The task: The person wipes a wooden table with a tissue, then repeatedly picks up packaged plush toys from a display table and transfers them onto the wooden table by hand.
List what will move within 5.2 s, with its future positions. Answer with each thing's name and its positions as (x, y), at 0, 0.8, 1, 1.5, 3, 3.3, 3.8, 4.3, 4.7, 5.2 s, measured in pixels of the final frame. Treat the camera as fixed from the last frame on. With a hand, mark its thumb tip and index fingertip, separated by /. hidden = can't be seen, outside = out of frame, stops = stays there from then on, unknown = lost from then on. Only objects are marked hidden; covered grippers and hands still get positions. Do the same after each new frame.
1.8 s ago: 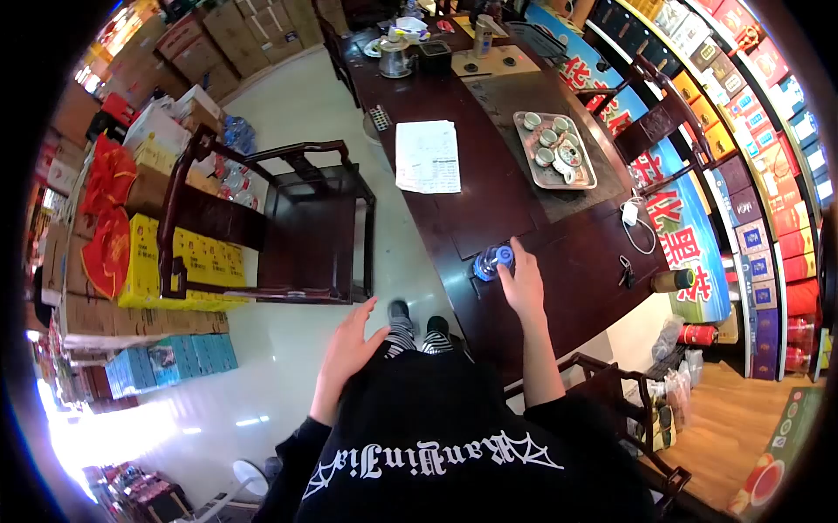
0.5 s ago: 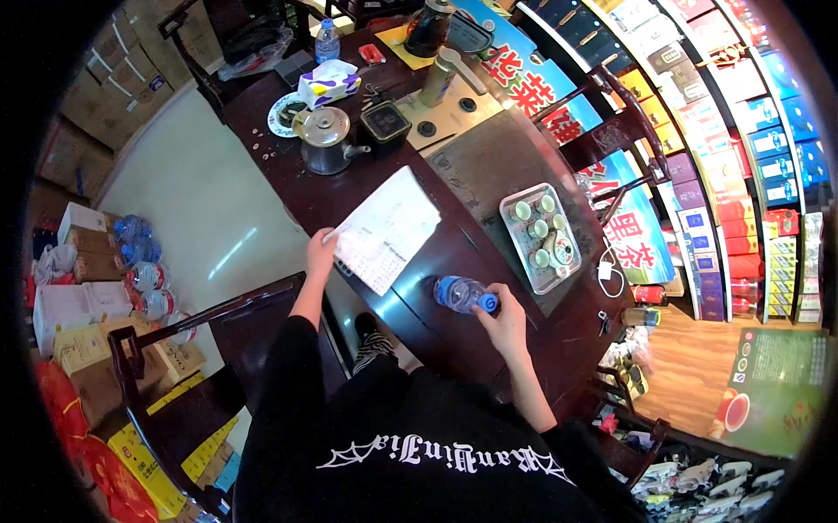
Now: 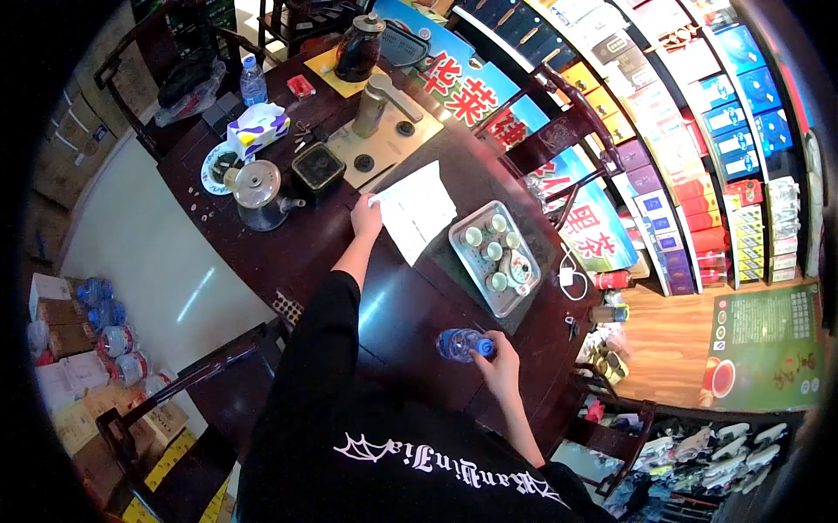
white paper sheet: (415, 211) (458, 192) stops
water bottle with blue cap: (463, 345) (468, 184) stops
metal tray with tea set: (495, 258) (495, 258) (495, 258) (495, 258) (490, 257) (473, 258) (427, 261) (385, 246) (395, 226) (399, 221)
left hand: (376, 201)/(372, 196) (299, 390)/(289, 377) (285, 403)/(274, 392) (396, 351)/(394, 342) (477, 276)/(474, 276) (453, 266)/(451, 268) (399, 251)/(400, 251) (349, 231)/(347, 231) (361, 208)/(355, 211) (369, 195)/(361, 193)
right hand: (475, 351)/(488, 338) (480, 171)/(492, 167) (473, 177)/(496, 170) (482, 417)/(486, 406) (529, 269)/(536, 263) (511, 274)/(514, 277) (464, 300)/(463, 301) (422, 292)/(419, 291) unknown

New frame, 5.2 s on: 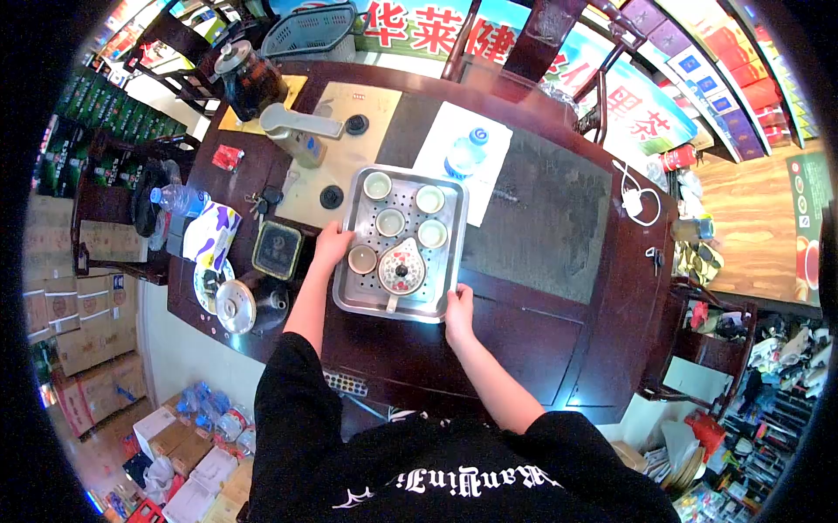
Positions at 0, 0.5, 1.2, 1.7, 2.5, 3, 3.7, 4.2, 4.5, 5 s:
metal tray with tea set: (401, 243) (386, 226) stops
left hand: (352, 234)/(344, 235) (336, 209)/(326, 206) (347, 220)/(322, 205) (518, 404)/(511, 402) outside outside outside outside outside outside
right hand: (450, 291)/(451, 287) (426, 277)/(431, 274) (444, 293)/(451, 281) (559, 424)/(562, 418) outside outside outside outside stops

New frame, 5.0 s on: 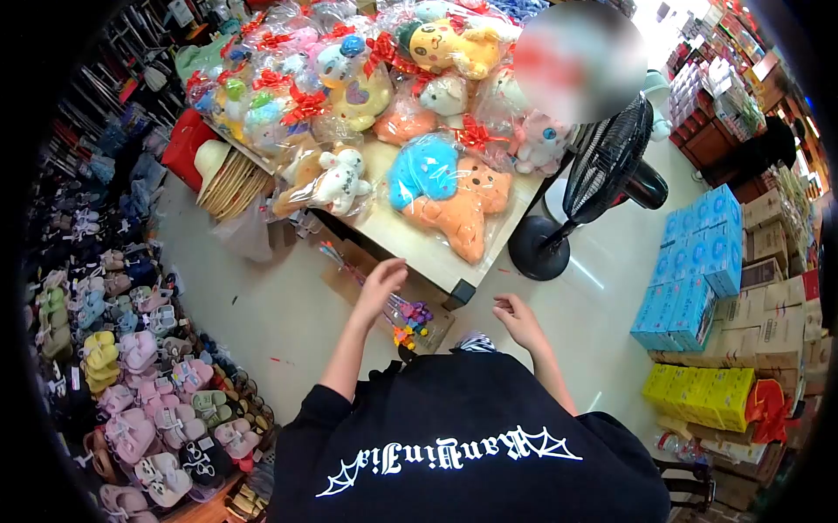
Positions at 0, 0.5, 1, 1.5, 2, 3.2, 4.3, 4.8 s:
bagged blue and orange plush toys: (448, 191) (449, 187) (443, 212) (429, 347) (538, 508) outside outside outside
left hand: (403, 272)/(403, 261) (389, 171)/(372, 175) (408, 232)/(400, 235) (438, 413)/(419, 407) outside outside outside outside
right hand: (496, 310)/(498, 300) (499, 200)/(492, 204) (493, 192)/(479, 200) (452, 291)/(433, 292) (528, 499)/(504, 496) outside outside outside

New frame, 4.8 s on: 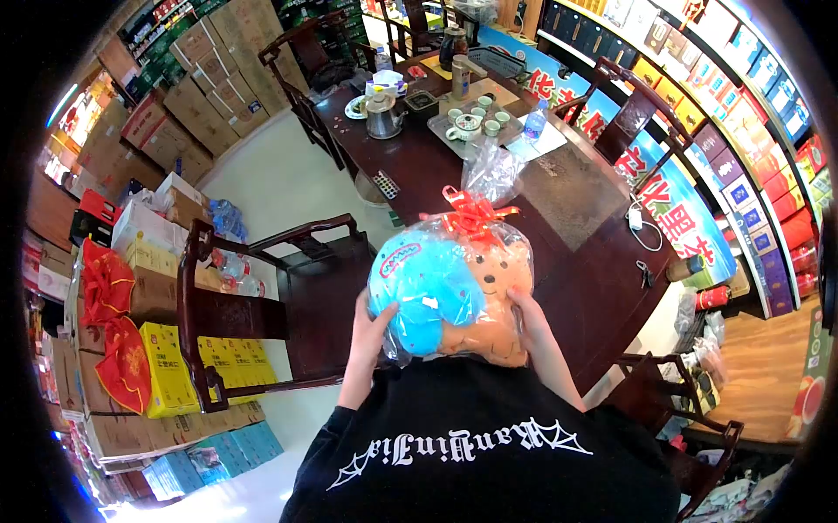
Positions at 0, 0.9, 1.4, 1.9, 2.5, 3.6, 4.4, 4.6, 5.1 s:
bagged blue and orange plush toys: (449, 290) (448, 185) (424, 161) stops
white tissue: hidden hidden hidden (386, 66) (399, 49) (499, 259) (557, 308) (543, 307) (545, 327)
purple and white tissue pack: (386, 84) (386, 84) (386, 84) (391, 76) (405, 89) stops
left hand: (396, 305)/(378, 287) (399, 166)/(397, 155) (391, 92)/(396, 91) (381, 71)/(380, 66) (391, 51)/(392, 47) (494, 249)/(494, 198) (455, 256)/(460, 253) (450, 259)/(454, 255) (439, 264)/(443, 258)
right hand: (510, 292)/(498, 283) (475, 171)/(481, 170) (446, 162)/(456, 154) (444, 152)/(458, 153) (438, 168)/(460, 167) (505, 278)/(498, 274) (536, 322)/(554, 312) (509, 310)/(537, 304) (512, 328)/(538, 322)

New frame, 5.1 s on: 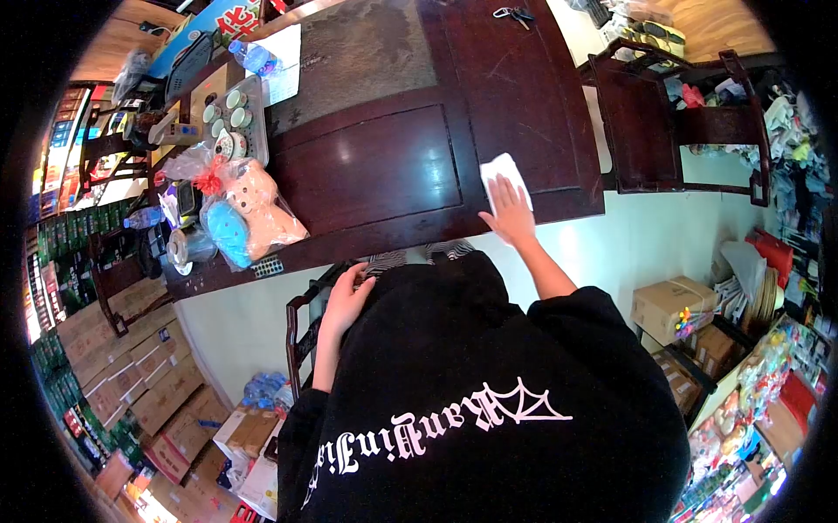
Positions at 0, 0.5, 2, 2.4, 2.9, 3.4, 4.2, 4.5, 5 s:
bagged blue and orange plush toys: (246, 209) (246, 209) (246, 209) (246, 209) (242, 216) (265, 222) (201, 239) (201, 239) hidden
white tissue: (504, 180) (473, 178) (500, 181) (376, 164) (284, 110) (286, 117) (286, 117) (286, 117) hidden
left hand: (371, 281)/(366, 265) (381, 286)/(375, 272) (283, 284)/(282, 279) (252, 265)/(231, 265) (211, 225)/(199, 227) (238, 248)/(244, 235) (242, 277)/(247, 277) (246, 231)/(232, 209) (509, 270)/(531, 232)
right hand: (482, 212)/(493, 179) (441, 211)/(462, 177) (504, 202)/(490, 183) (369, 156)/(369, 153) (268, 136)/(279, 114) (279, 215)/(284, 192) (271, 222)/(280, 203) (395, 237)/(408, 228) (529, 357)/(537, 355)

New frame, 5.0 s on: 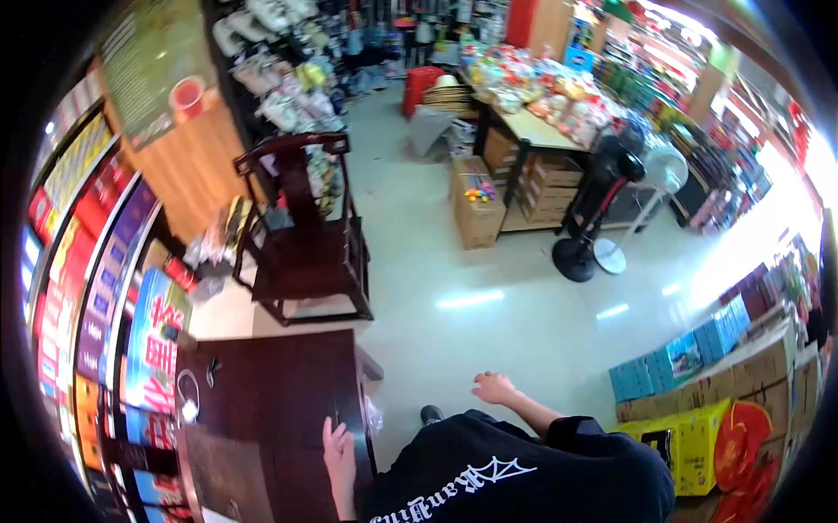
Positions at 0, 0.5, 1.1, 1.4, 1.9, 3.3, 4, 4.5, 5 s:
bagged brown and white plush toys: hidden (501, 100) (501, 100) (501, 100) (501, 100) (501, 100) (502, 99) (488, 105) (480, 101)
left hand: (350, 438)/(326, 419) (438, 327)/(423, 299) (417, 218)/(416, 207) (439, 180)/(438, 170) (443, 141)/(436, 133) (451, 82)/(452, 82) (485, 88)/(486, 95) (477, 98)/(477, 105) (472, 95)/(473, 101)
right hand: (472, 392)/(477, 381) (510, 346)/(514, 344) (494, 224)/(498, 225) (490, 207)/(494, 209) (491, 139)/(494, 139) (500, 97)/(507, 104) (505, 103)/(513, 114) (481, 105)/(480, 110) (462, 95)/(467, 104)

